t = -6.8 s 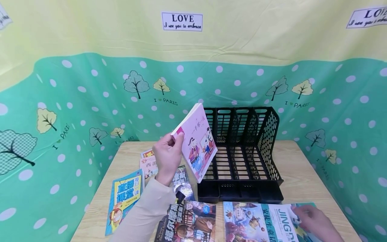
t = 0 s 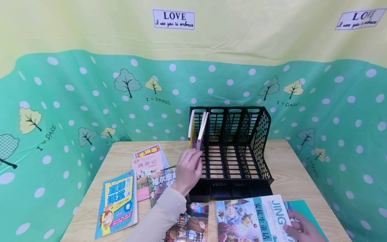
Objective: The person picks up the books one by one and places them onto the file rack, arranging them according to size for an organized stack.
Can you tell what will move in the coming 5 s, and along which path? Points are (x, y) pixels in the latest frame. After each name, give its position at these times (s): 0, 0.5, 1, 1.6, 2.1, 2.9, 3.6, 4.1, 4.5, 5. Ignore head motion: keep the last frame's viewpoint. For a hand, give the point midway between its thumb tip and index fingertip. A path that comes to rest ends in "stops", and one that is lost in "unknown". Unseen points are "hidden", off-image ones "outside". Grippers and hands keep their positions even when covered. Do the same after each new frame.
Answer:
white and teal JINGDIAN fairy-tale book: hidden (256, 221) (260, 219) (252, 215) (247, 213) (242, 210) (238, 200) (235, 185) (231, 176) (228, 174)
left hand: (199, 156) (197, 168) (204, 181) (216, 203) (214, 210) (211, 216) (211, 208) (206, 195) (204, 189) (203, 188)

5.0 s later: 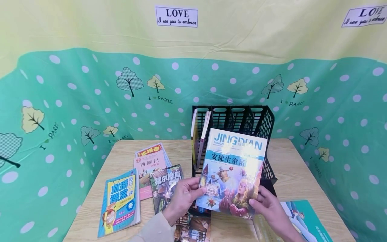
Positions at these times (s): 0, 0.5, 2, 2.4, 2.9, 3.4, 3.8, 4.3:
white and teal JINGDIAN fairy-tale book: (232, 173) (234, 176) (229, 185) (230, 186) (230, 189) (231, 190) (227, 185) (217, 169)
left hand: (206, 187) (206, 190) (205, 154) (207, 155) (209, 160) (211, 164) (208, 162) (197, 149)
right hand: (249, 195) (250, 198) (248, 203) (249, 202) (249, 203) (248, 204) (252, 202) (281, 205)

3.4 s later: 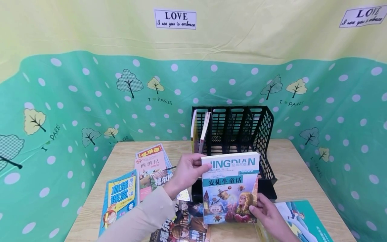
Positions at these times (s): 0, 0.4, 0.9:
white and teal JINGDIAN fairy-tale book: (230, 190) (226, 185) (216, 169)
left hand: (210, 164) (207, 162) (196, 150)
right hand: (248, 204) (252, 202) (281, 205)

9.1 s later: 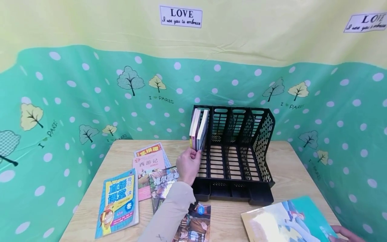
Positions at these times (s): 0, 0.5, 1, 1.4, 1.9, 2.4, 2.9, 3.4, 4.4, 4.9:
teal and orange book with goose cover: hidden hidden (259, 213) (249, 210) (242, 209) (238, 208) (235, 201) (228, 184) (225, 182) (225, 184)
left hand: (196, 154) (202, 165) (209, 186) (210, 201) (208, 212) (206, 216) (205, 210) (203, 198) (202, 195) (201, 174)

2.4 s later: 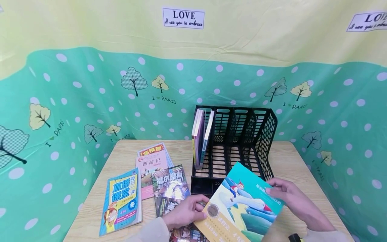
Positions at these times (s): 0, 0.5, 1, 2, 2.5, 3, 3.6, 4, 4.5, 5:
teal and orange book with goose cover: (240, 208) (237, 200) (230, 183) (227, 181) (227, 184) (226, 188) (226, 191) (225, 183) (215, 166) (204, 151)
left hand: (207, 214) (206, 209) (205, 197) (204, 194) (203, 173) (199, 156) (204, 164) (202, 161) (191, 148) (183, 137)
right hand: (264, 191) (268, 179) (252, 193) (243, 199) (244, 202) (243, 205) (245, 207) (253, 199) (283, 177) (284, 172)

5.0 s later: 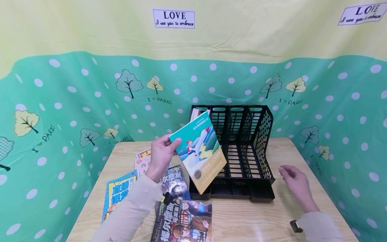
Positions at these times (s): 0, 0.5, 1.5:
teal and orange book with goose cover: (200, 151) (192, 143) (200, 131)
left hand: (178, 138) (174, 131) (196, 122)
right hand: (281, 169) (274, 170) (271, 171)

